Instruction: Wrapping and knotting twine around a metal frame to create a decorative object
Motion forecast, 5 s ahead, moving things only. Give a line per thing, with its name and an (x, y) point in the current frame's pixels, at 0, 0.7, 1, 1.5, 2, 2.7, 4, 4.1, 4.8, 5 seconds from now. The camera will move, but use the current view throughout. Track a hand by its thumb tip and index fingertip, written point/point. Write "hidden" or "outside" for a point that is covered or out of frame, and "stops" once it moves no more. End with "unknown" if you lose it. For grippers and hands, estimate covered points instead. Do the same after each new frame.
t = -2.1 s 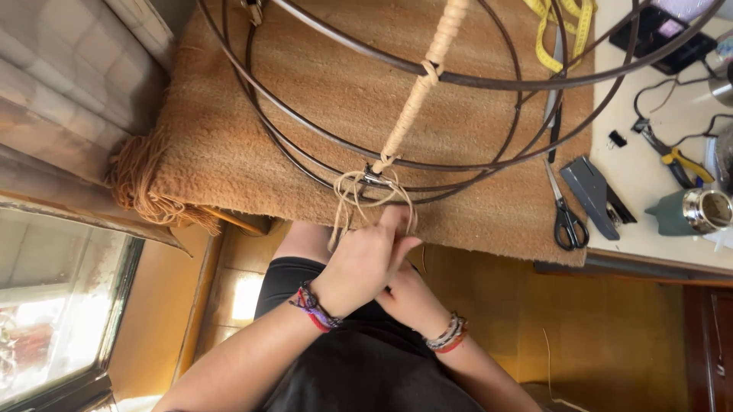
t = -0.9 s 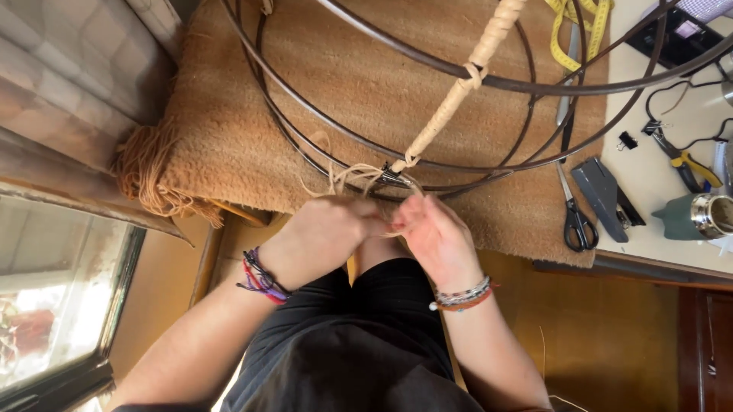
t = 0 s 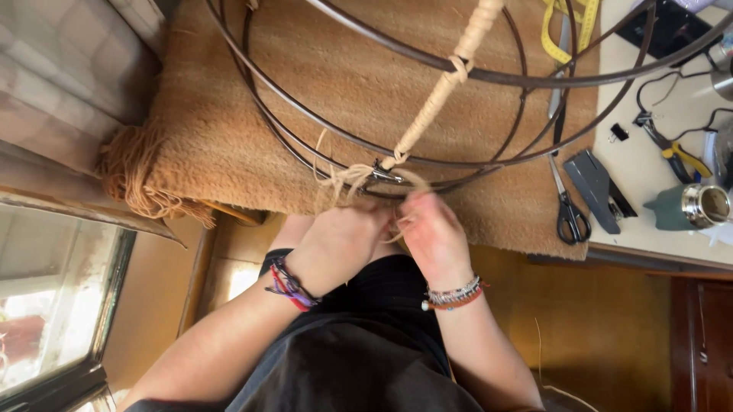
beige twine strand: (369, 192) (367, 192) (375, 193) (363, 192) (378, 206) (368, 225) (365, 204) (358, 197) (387, 206) (382, 198)
left hand: (384, 224)/(379, 230) (374, 232)/(370, 246) (412, 224)/(410, 214) (408, 244)/(396, 240) (316, 239)/(348, 287) (321, 200)/(325, 193) (303, 181)/(297, 173) (352, 214)/(348, 213) (317, 232)/(318, 243) (341, 242)/(341, 233)
right hand: (421, 197)/(408, 201) (405, 206)/(393, 205) (437, 201)/(420, 213) (421, 197)/(405, 214) (439, 208)/(427, 215) (403, 221)/(393, 218) (412, 222)/(422, 211) (417, 219)/(425, 206) (522, 224)/(505, 252) (509, 239)/(496, 253)

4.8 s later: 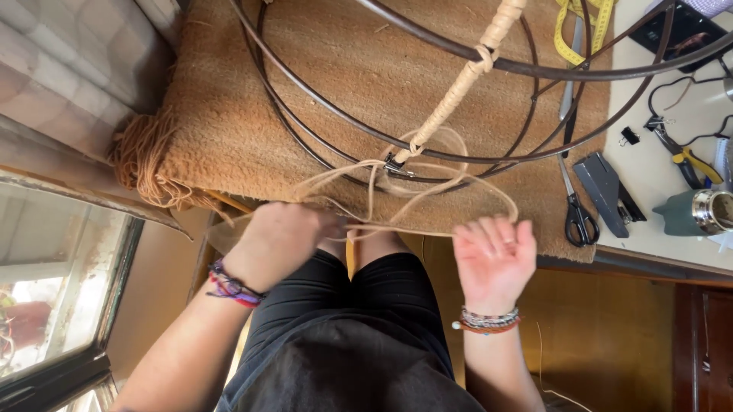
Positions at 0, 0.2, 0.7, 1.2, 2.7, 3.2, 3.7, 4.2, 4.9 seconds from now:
beige twine strand: (395, 200) (390, 193) (380, 206) (369, 211) (389, 215) (370, 207) (392, 200) (395, 225) (389, 220)
left hand: (324, 226)/(324, 238) (349, 236)/(348, 228) (388, 299)/(366, 309) (403, 264)/(400, 281) (351, 248)/(338, 252) (436, 260)/(441, 259) (429, 225)/(436, 216) (393, 225)/(421, 188) (423, 239)/(423, 241)
right hand: (531, 220)/(513, 248) (516, 235)/(503, 250) (451, 235)/(431, 226) (386, 292)/(391, 284) (535, 216)/(527, 231) (402, 256)/(409, 221) (443, 238)/(430, 247) (394, 293)/(403, 310) (419, 270)/(409, 278)

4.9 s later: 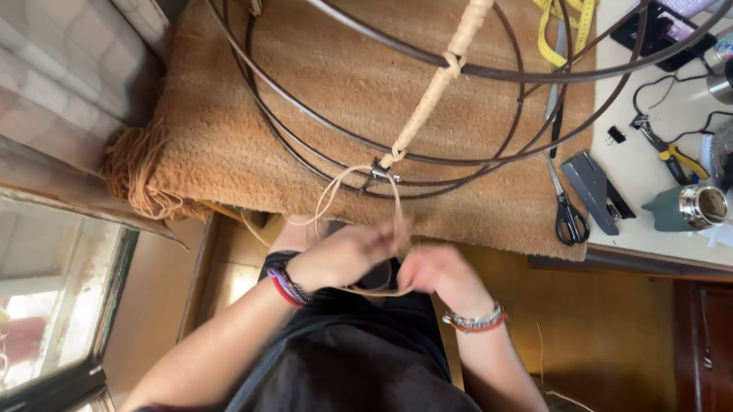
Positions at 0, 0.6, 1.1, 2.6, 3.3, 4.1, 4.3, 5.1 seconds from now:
beige twine strand: (378, 223) (350, 226) (364, 230) (396, 179) (430, 245) (358, 233) (363, 228) (358, 248)
black binder clip: (381, 172) (381, 172) (378, 171) (497, 184) stops
left hand: (411, 241)/(413, 243) (411, 236)/(426, 249) (367, 167)/(365, 164) (396, 97)/(382, 69) (360, 207)/(348, 198) (363, 201)/(368, 235) (385, 230)/(364, 241) (363, 204)/(377, 236)
right hand: (409, 273)/(399, 280) (396, 272)/(398, 276) (388, 184)/(405, 150) (411, 185)/(410, 184) (512, 247)/(525, 258) (407, 266)/(397, 262) (431, 201)/(398, 182) (385, 290)/(386, 302)

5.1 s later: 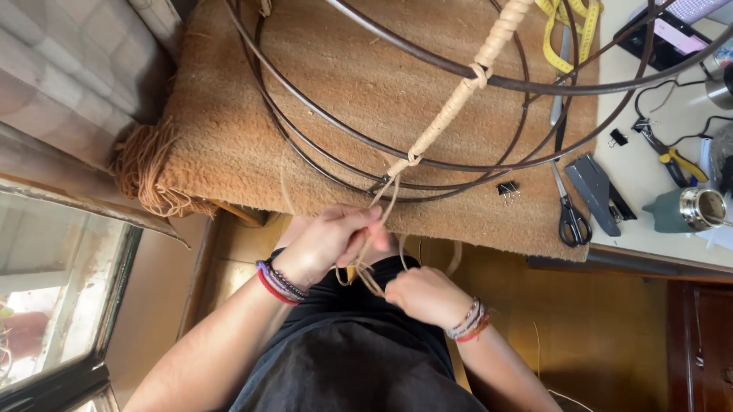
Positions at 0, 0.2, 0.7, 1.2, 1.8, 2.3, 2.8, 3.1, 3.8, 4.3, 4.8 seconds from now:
beige twine strand: (369, 252) (381, 237) (371, 204) (400, 221) (433, 261) (385, 256) (384, 232) (389, 246) (417, 261) (389, 254) (342, 287)
left hand: (377, 209)/(390, 240) (398, 239)/(381, 254) (339, 174)/(316, 189) (403, 133)/(406, 105) (370, 210)/(363, 202) (378, 202)/(392, 221) (380, 211)/(399, 209) (393, 215)/(373, 240) (379, 205)/(383, 210) (386, 223)/(379, 244) (353, 183)/(341, 188)
right hand: (393, 293)/(394, 304) (445, 213)/(408, 193) (427, 211)/(414, 187) (425, 196)/(419, 194) (495, 267)/(516, 303) (382, 320)/(390, 325) (384, 269)/(373, 280) (426, 231)/(410, 199) (427, 206)/(400, 190) (453, 220)/(411, 191) (416, 222)/(412, 216)

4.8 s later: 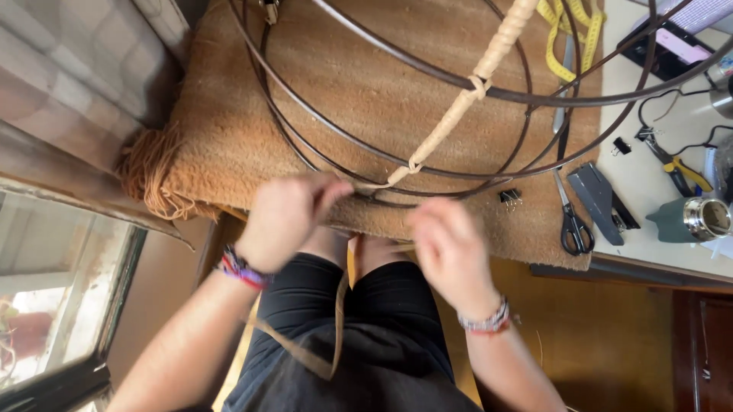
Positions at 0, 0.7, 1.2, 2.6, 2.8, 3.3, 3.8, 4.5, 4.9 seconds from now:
beige twine strand: (340, 292) (391, 206) (422, 252) (383, 234) (385, 252) (376, 227) (393, 215) (402, 275) (382, 243)
left hand: (351, 189)/(340, 194) (381, 223)/(367, 255) (363, 215)/(363, 220) (392, 246)/(377, 246) (382, 221)/(362, 261) (360, 158)/(334, 132) (378, 189)/(366, 190) (365, 224)/(363, 208) (375, 227)/(397, 222)
right hand: (414, 228)/(410, 222) (384, 278)/(384, 278) (458, 297)/(469, 319) (460, 225)/(419, 202) (381, 309)/(400, 328) (419, 194)/(417, 189) (408, 233)/(413, 235) (445, 288)/(438, 284) (372, 299)/(372, 305)

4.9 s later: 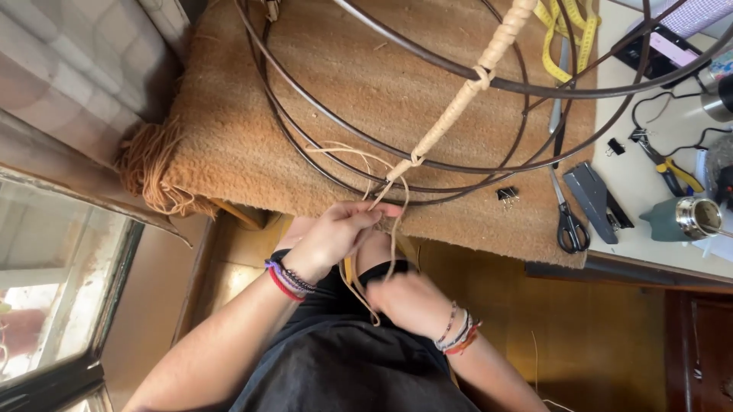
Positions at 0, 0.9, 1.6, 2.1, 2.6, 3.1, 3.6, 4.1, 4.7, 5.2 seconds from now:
beige twine strand: (384, 235) (384, 238) (377, 247) (384, 235) (404, 223) (387, 193) (422, 234) (374, 233) (363, 234) (378, 189)
left hand: (377, 217)/(399, 213) (380, 210)/(390, 210) (374, 205)/(396, 223) (369, 213)/(368, 219) (396, 149)/(379, 111) (382, 214)/(382, 225) (377, 208)/(372, 206) (383, 213)/(394, 232) (379, 208)/(374, 246) (382, 211)/(380, 246)
right hand: (373, 290)/(372, 296) (443, 213)/(400, 201) (382, 297)/(385, 306) (379, 294)/(378, 304) (412, 179)/(418, 195) (380, 256)/(386, 257) (484, 260)/(491, 280) (374, 310)/(387, 324) (377, 284)/(371, 287) (422, 240)/(401, 212)

